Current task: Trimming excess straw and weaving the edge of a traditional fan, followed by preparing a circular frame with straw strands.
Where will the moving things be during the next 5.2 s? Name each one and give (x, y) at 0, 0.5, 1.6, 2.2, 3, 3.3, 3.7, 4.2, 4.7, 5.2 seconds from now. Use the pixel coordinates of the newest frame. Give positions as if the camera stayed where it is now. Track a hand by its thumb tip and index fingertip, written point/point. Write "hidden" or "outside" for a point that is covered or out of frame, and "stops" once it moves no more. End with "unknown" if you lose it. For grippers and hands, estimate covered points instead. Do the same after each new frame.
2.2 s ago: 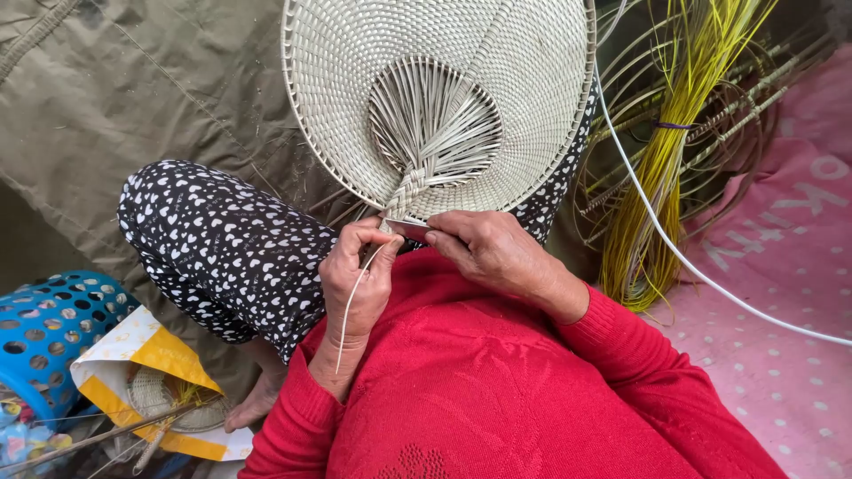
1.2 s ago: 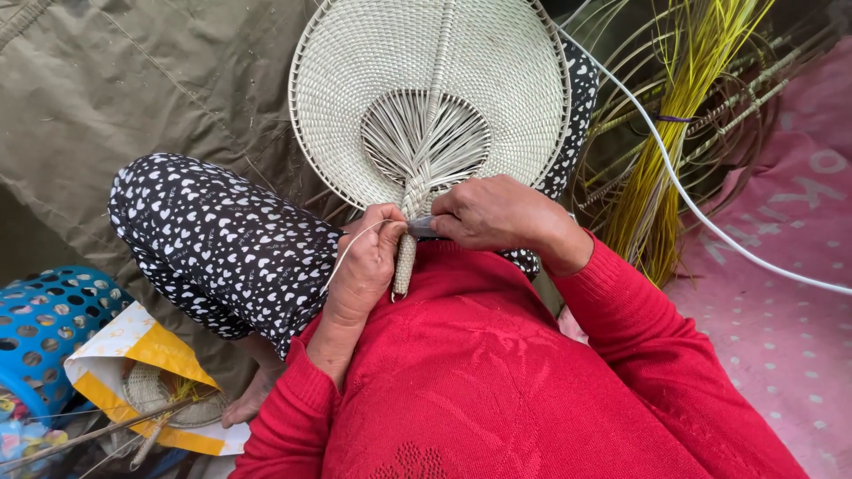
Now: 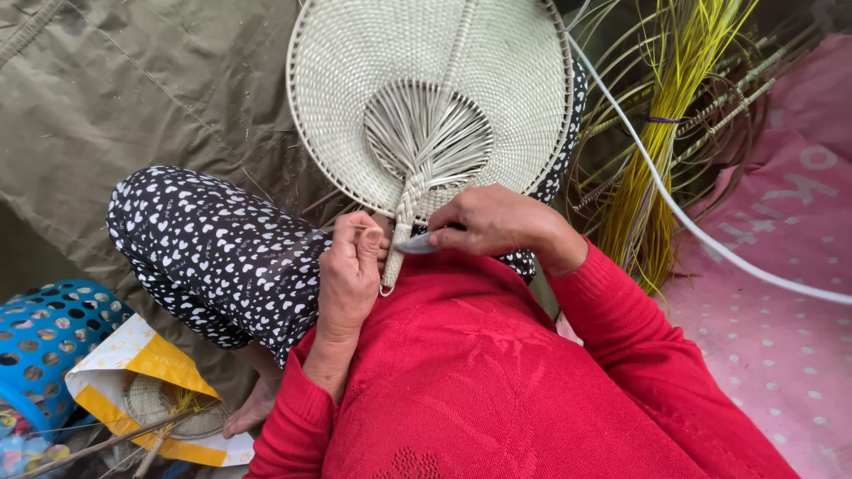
round woven straw fan: (430, 104) (423, 100) (367, 103) (370, 107) (367, 114) (367, 119) (363, 118) (362, 116) (368, 120) (375, 123)
small knife with dark handle: (423, 243) (429, 242) (412, 228) (469, 232) (474, 231) (479, 224) (478, 220) (494, 206) (515, 188) (516, 199)
left hand: (375, 226)/(374, 230) (391, 210)/(391, 231) (366, 214)/(394, 244) (370, 219)/(390, 251) (365, 220)/(385, 249) (359, 220)/(382, 254) (356, 219)/(380, 254) (360, 223)/(379, 259) (365, 223)/(381, 257) (364, 228)/(378, 266)
right hand: (437, 237)/(435, 249) (441, 243)/(441, 251) (422, 231)/(424, 231) (424, 229)/(413, 220) (417, 241)/(406, 228) (423, 236)/(405, 222) (420, 232)/(401, 218) (425, 229)/(406, 220) (435, 221)/(411, 218) (441, 234)/(420, 228)

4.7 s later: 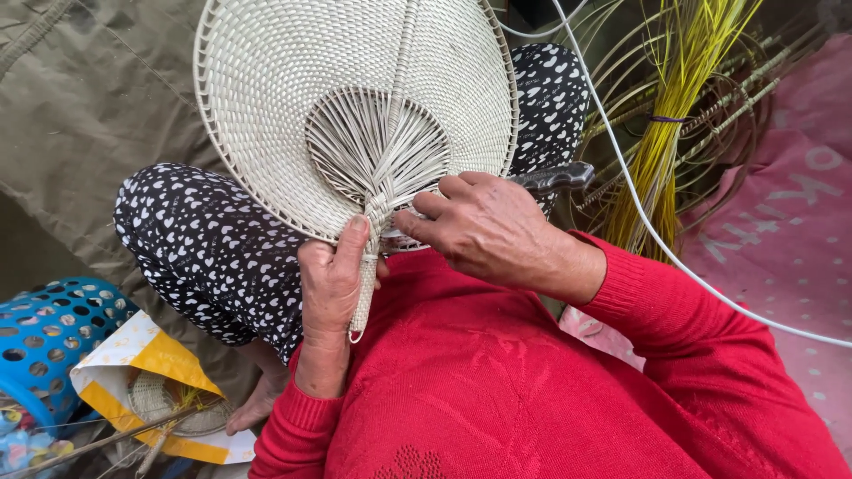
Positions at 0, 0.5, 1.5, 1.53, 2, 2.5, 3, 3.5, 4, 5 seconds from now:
round woven straw fan: (363, 116) (370, 119) (367, 116) (366, 116) (374, 125) (365, 125) (367, 126) (365, 128) (365, 126) (202, 91)
small knife with dark handle: (513, 186) (514, 196) (440, 215) (440, 215) (442, 227) (443, 224) (440, 229) (441, 231) (436, 230) (382, 247)
left hand: (361, 221)/(377, 255) (360, 226)/(374, 264) (345, 208)/(366, 229) (348, 208)/(364, 222) (374, 222)/(343, 190) (371, 219)/(340, 188) (361, 216)/(356, 204) (359, 215)/(357, 203) (345, 212)/(352, 201) (296, 199)/(315, 191)
right hand: (432, 220)/(407, 216) (438, 232)/(416, 226) (431, 219)/(371, 191) (431, 220)/(373, 193) (417, 229)/(390, 207) (412, 232)/(390, 216) (414, 234)/(387, 224) (413, 232)/(380, 229) (413, 235)/(376, 227) (360, 269)/(361, 261)

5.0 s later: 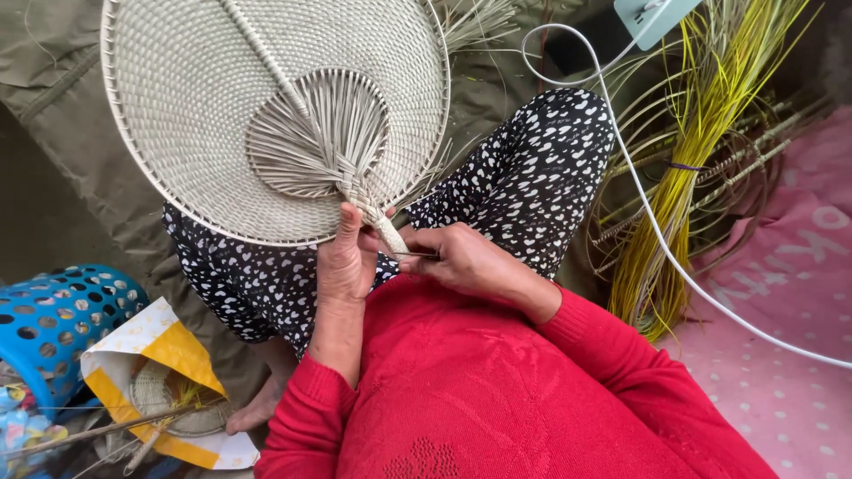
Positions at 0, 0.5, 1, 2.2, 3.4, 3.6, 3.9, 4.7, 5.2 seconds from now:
round woven straw fan: (286, 109) (277, 93) (286, 76) (324, 90) (323, 73) (324, 71) (326, 70) (329, 66) (330, 65)
small knife with dark handle: (423, 254) (429, 240) (472, 211) (491, 209) (389, 173) (371, 159) (366, 159) hidden hidden
left hand: (348, 208)/(362, 204) (387, 217)/(399, 210) (335, 201)/(355, 189) (342, 218)/(360, 228) (342, 153)/(331, 145) (344, 150)/(335, 145) (342, 143)/(337, 148) (341, 149)/(337, 151) (366, 142)/(353, 138)
right hand: (403, 271)/(403, 266) (411, 251)/(401, 247) (452, 228)/(446, 221) (479, 215)/(466, 210) (395, 186)/(389, 171) (374, 173)/(371, 155) (369, 173)/(363, 150) (376, 175)/(368, 152) (369, 175)/(372, 155)

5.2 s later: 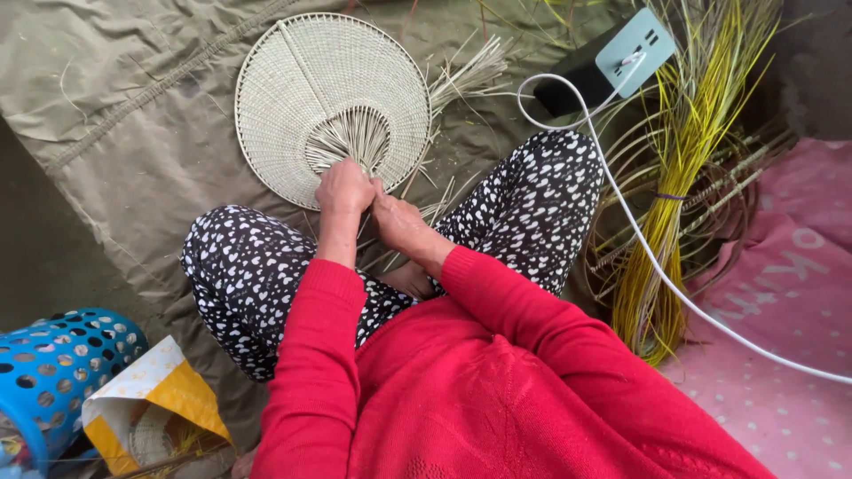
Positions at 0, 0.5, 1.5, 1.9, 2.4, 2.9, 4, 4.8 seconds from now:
round woven straw fan: (335, 116) (333, 116) (325, 118) (320, 111) (220, 88) (265, 96) (372, 155) (341, 140)
small knife with dark handle: hidden hidden (423, 218) (423, 213) (427, 212) (439, 213) (394, 240) (415, 242)
left hand: (369, 183)/(356, 180) (352, 190)/(347, 189) (327, 195)/(325, 192) (364, 207)/(324, 180) (309, 225)/(319, 211) (319, 219)/(328, 223) (327, 255)/(319, 244) (300, 241)/(303, 254)
right hand: (372, 214)/(374, 195) (378, 208)/(372, 193) (406, 207)/(401, 193) (408, 200)/(399, 188) (416, 202)/(406, 194) (430, 187)/(416, 193) (402, 258)/(388, 245) (423, 253)/(408, 241)

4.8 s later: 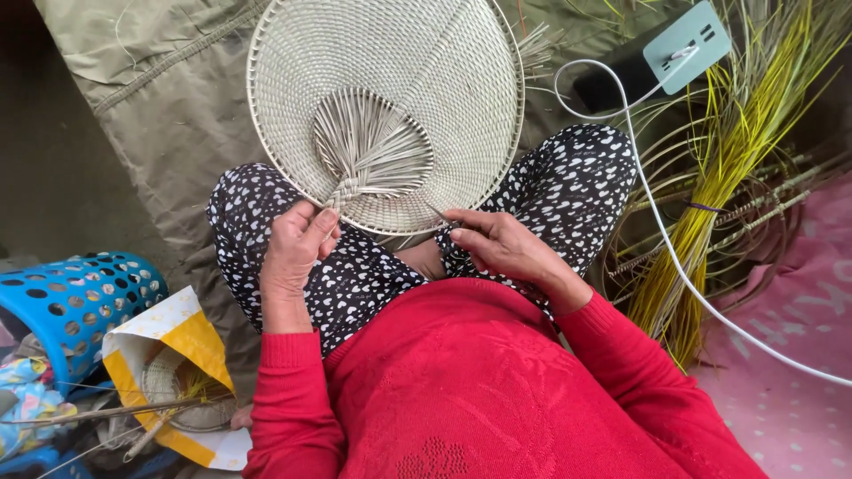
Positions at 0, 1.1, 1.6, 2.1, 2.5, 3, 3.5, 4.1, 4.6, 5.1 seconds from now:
round woven straw fan: (383, 113) (343, 79) (343, 79) (343, 79) (343, 79) (384, 74) (407, 146) (417, 167) (420, 167) (429, 172)
small knife with dark handle: (450, 222) (455, 164) (468, 159) (468, 157) (468, 175) (551, 170) (569, 201) (549, 211) (527, 219) (520, 220)
left hand: (335, 208)/(336, 222) (383, 177)/(351, 166) unknown
right hand: (457, 235)/(442, 221) (435, 168)/(454, 151) (445, 161)/(461, 145) (450, 165)/(460, 152) (471, 135)/(460, 137) (554, 175)/(547, 149) (552, 197)/(554, 177) (531, 215)/(533, 197) (511, 220)/(514, 203) (509, 220)/(512, 212)

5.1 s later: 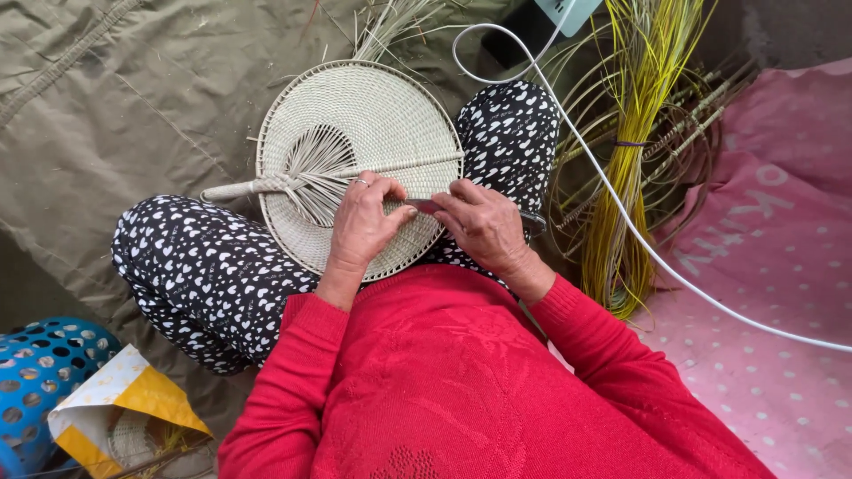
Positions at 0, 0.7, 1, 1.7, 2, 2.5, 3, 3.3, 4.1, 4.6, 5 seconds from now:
small knife with dark handle: (446, 208) (464, 200) (466, 197) (463, 194) (462, 193) (457, 191) (457, 190) (457, 192) (458, 195) (455, 202) (450, 202)
left hand: (412, 214)/(401, 200) (404, 206)/(400, 205) (403, 205)/(399, 205) (406, 204)/(403, 204) (407, 204)/(402, 202) (404, 205)/(398, 204) (405, 201)/(403, 205) (404, 204)/(403, 203) (406, 204)/(403, 202) (395, 201)/(397, 199) (405, 194)/(404, 194)
right hand: (434, 209)/(437, 200) (445, 200)/(443, 185) (440, 200)/(437, 187) (432, 199)/(437, 188) (431, 198)/(437, 192) (428, 191)/(435, 185) (430, 192)/(430, 179) (428, 197)/(429, 182) (424, 198)/(430, 190) stops

